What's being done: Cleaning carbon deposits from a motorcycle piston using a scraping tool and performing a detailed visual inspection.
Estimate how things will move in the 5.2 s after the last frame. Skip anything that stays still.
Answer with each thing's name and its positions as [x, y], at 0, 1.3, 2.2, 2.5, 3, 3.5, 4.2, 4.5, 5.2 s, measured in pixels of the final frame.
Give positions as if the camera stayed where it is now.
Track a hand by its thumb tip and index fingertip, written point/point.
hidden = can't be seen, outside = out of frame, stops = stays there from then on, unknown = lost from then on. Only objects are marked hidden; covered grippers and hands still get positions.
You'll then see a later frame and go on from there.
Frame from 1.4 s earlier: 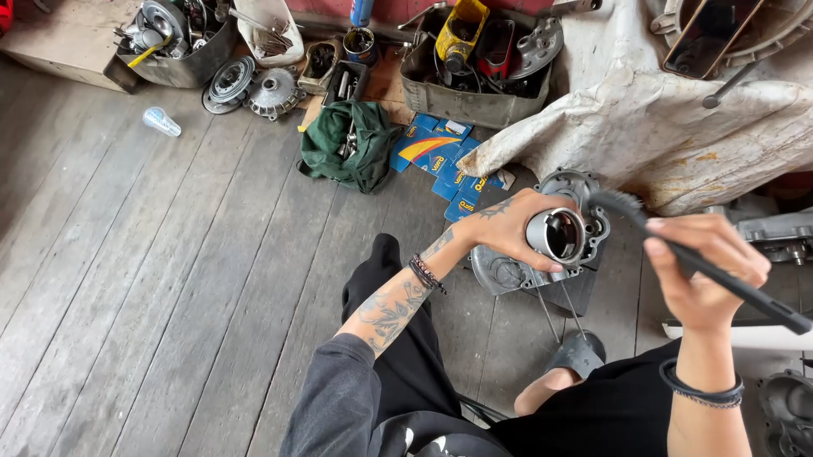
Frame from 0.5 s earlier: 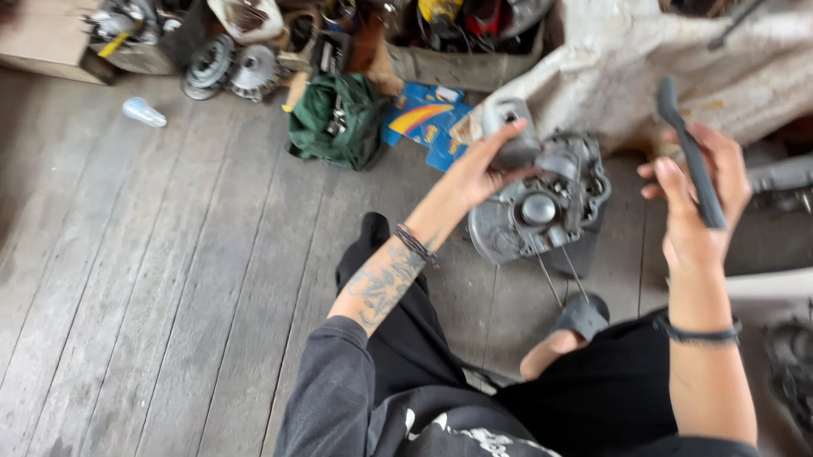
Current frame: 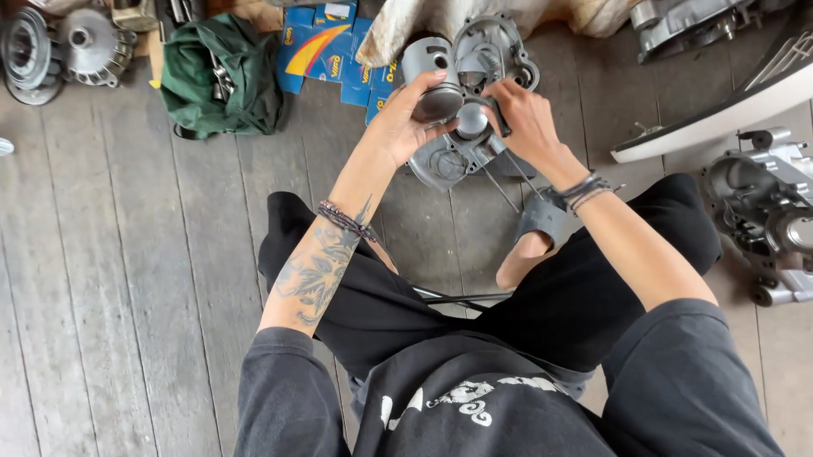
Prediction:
silver metal piston: [432, 79] [407, 90] [415, 87] [427, 84] [471, 69] [468, 63] [480, 65] [491, 70] [494, 86]
black-handled cleaning brush: [497, 112] [499, 89] [499, 89] [499, 89] hidden hidden hidden hidden hidden
thin dark piston ring: hidden hidden hidden [523, 75] [522, 60] [508, 39] [528, 45] [534, 71] [534, 99]
left hand: [446, 73]/[445, 83] [414, 85]/[406, 92] [402, 70]/[419, 85] [431, 79]/[410, 69] [463, 43]/[475, 47] [467, 67]/[467, 49] [493, 78]/[476, 32] [508, 99]/[489, 29] [509, 140]/[493, 45]
right hand: [479, 104]/[486, 98] [473, 155]/[486, 115] [461, 147]/[465, 145] [510, 89]/[512, 95] [502, 97]/[506, 98] [486, 81]/[512, 11] [528, 88]/[533, 15] [548, 37]/[541, 29] [559, 61]/[533, 60]

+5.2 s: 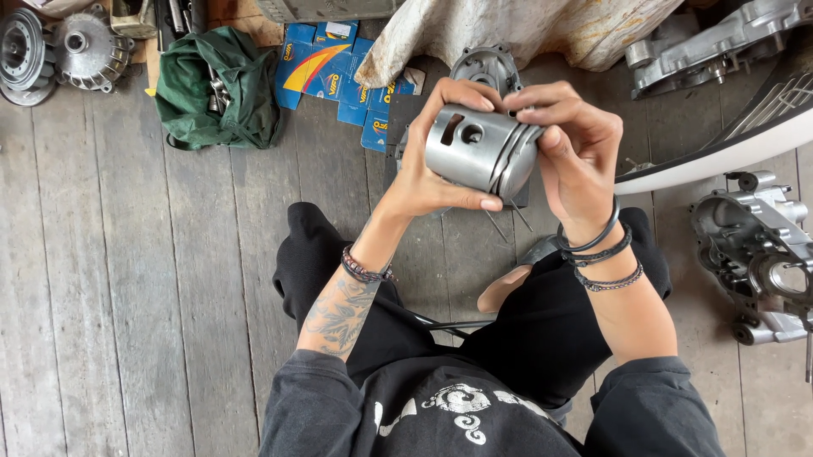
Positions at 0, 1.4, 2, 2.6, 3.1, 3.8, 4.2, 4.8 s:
silver metal piston: [483, 151] [486, 164] [477, 171] [488, 164] [485, 151] [482, 108] [488, 118] [500, 146]
thin dark piston ring: [522, 163] [528, 182] [521, 187] [532, 178] [536, 148] [555, 109] [541, 114] [546, 115]
left hand: [495, 205]/[484, 110] [501, 222]/[496, 124] [481, 188]/[497, 136] [499, 210]/[495, 123] [518, 205]/[475, 114] [463, 113]/[492, 92] [456, 109]/[500, 113] [463, 105]/[538, 155]
right hand: [548, 132]/[523, 123] [561, 155]/[557, 148] [549, 169]/[548, 160] [560, 140]/[563, 128] [552, 202]/[542, 106] [550, 162]/[584, 53] [533, 161]/[563, 96] [550, 162]/[563, 101]

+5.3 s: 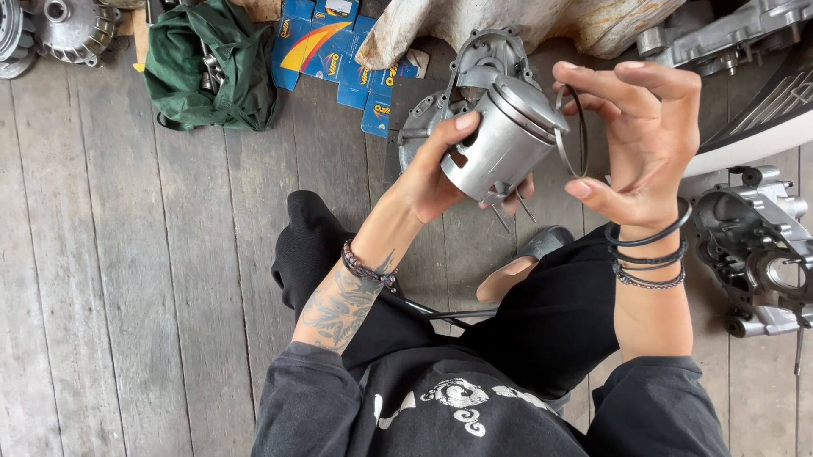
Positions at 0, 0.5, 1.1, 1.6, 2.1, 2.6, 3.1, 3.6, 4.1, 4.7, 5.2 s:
silver metal piston: [503, 141] [508, 141] [502, 155] [504, 154] [505, 140] [496, 139] [498, 143] [513, 157] [504, 149] stops
thin dark piston ring: [572, 132] [573, 130] [552, 144] [550, 144] [555, 136] [544, 137] [552, 144] [565, 163] [557, 151] [554, 151] [548, 148]
left hand: [475, 114]/[541, 144] [489, 104]/[530, 87] [517, 150]/[533, 124] [520, 168]/[519, 121] [513, 153]/[518, 101] [521, 163]/[509, 101] [522, 176]/[508, 106] [536, 195]/[524, 122] [525, 185]/[510, 112] [513, 178]/[504, 114] [513, 186]/[497, 115]
right hand: [570, 186]/[627, 85] [570, 179]/[576, 145] [545, 188]/[575, 126] [534, 185]/[541, 136] [534, 175]/[568, 110] [521, 170]/[546, 116] [565, 127]/[568, 98] [585, 127]/[595, 120] [524, 209]/[566, 122] [525, 193]/[555, 112] [527, 191]/[553, 102]

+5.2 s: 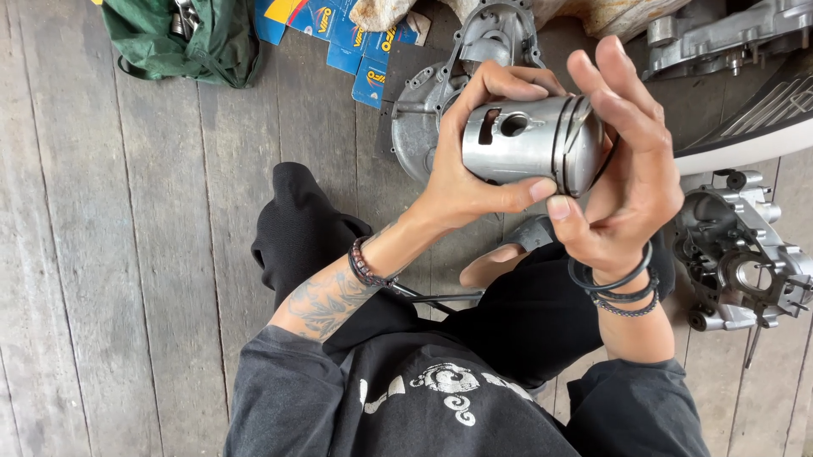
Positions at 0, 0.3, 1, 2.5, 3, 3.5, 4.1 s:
silver metal piston: [532, 143] [536, 147] [543, 171] [465, 186] [468, 206] [473, 210] [486, 221]
thin dark piston ring: [589, 147] [591, 148] [600, 183] [522, 197] [520, 218] [512, 226] [522, 237]
left hand: [547, 187]/[535, 103] [551, 194]/[533, 106] [552, 229]/[555, 130] [487, 241]/[476, 151] [487, 259]/[485, 182] [484, 261]/[490, 185] [493, 275]/[499, 197]
right hand: [558, 193]/[602, 93] [571, 203]/[609, 97] [628, 235]/[632, 121] [529, 202]/[521, 153] [545, 196]/[546, 183] [541, 192]/[541, 189] [551, 190]/[547, 191]

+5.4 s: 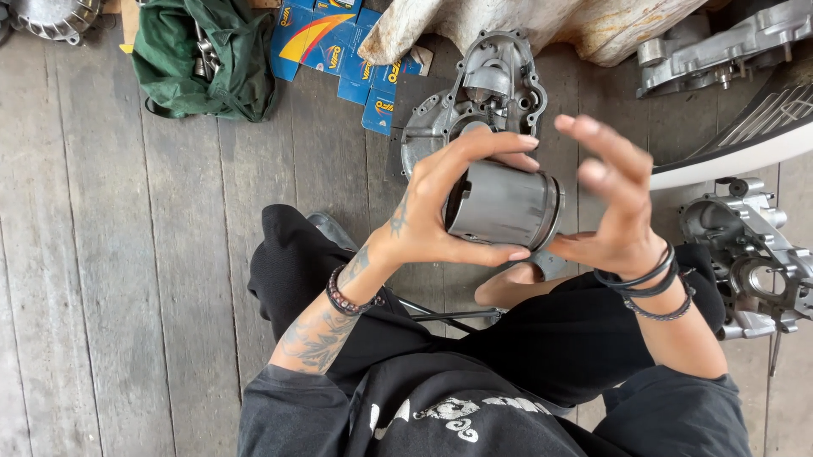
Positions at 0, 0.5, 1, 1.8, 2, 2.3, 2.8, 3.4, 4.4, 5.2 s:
silver metal piston: [503, 207] [523, 210] [522, 206] [500, 164] [520, 158] [541, 152] [525, 167] [524, 148] [527, 137] [536, 140]
thin dark piston ring: [550, 215] [569, 197] [568, 200] [522, 162] [547, 153] [561, 137] [535, 137] [527, 128] [521, 130] [522, 120]
left hand: [530, 254]/[523, 143] [545, 243]/[536, 211] [544, 245]/[532, 204] [498, 138]/[494, 136] [543, 154]/[482, 131] [519, 127]/[550, 149] [489, 119]/[546, 115] [494, 136]/[492, 112] [492, 168]/[476, 115] [516, 182]/[515, 73]
right hand: [535, 237]/[585, 170] [566, 224]/[539, 155] [554, 241]/[546, 158] [525, 204]/[548, 122] [543, 193]/[567, 115] [575, 198]/[577, 91] [614, 180]/[523, 95] [541, 200]/[569, 70] [553, 172]/[578, 111] [540, 202]/[566, 82]

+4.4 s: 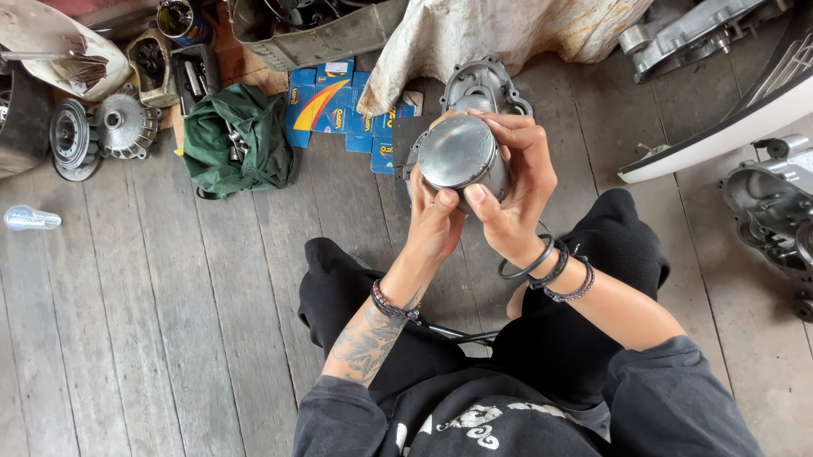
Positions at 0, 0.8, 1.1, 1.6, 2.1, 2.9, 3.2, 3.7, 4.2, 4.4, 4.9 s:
silver metal piston: [464, 159] [449, 163] [449, 169] [489, 169] [489, 176] [485, 171] [485, 173] [493, 177] [501, 185] [503, 184] [492, 179]
thin dark piston ring: [457, 154] [433, 150] [434, 162] [448, 180] [448, 186] [445, 176] [445, 177] [451, 187] [468, 194] [470, 188] [467, 182]
left hand: [450, 189]/[433, 147] [434, 202]/[433, 111] [445, 206]/[420, 107] [475, 206]/[454, 144] [474, 216]/[455, 148] [465, 207]/[455, 140] [462, 200]/[455, 140] [479, 211]/[458, 154] [492, 215]/[471, 163] [487, 216]/[454, 150] [488, 206]/[413, 108]
right hand: [467, 187]/[488, 130] [456, 215]/[459, 112] [462, 209]/[469, 132] [497, 207]/[507, 124] [495, 212]/[506, 131] [495, 208]/[507, 128] [493, 208]/[507, 131] [504, 208]/[507, 135] [485, 240]/[478, 151] [482, 224]/[479, 153] [479, 204]/[473, 148]

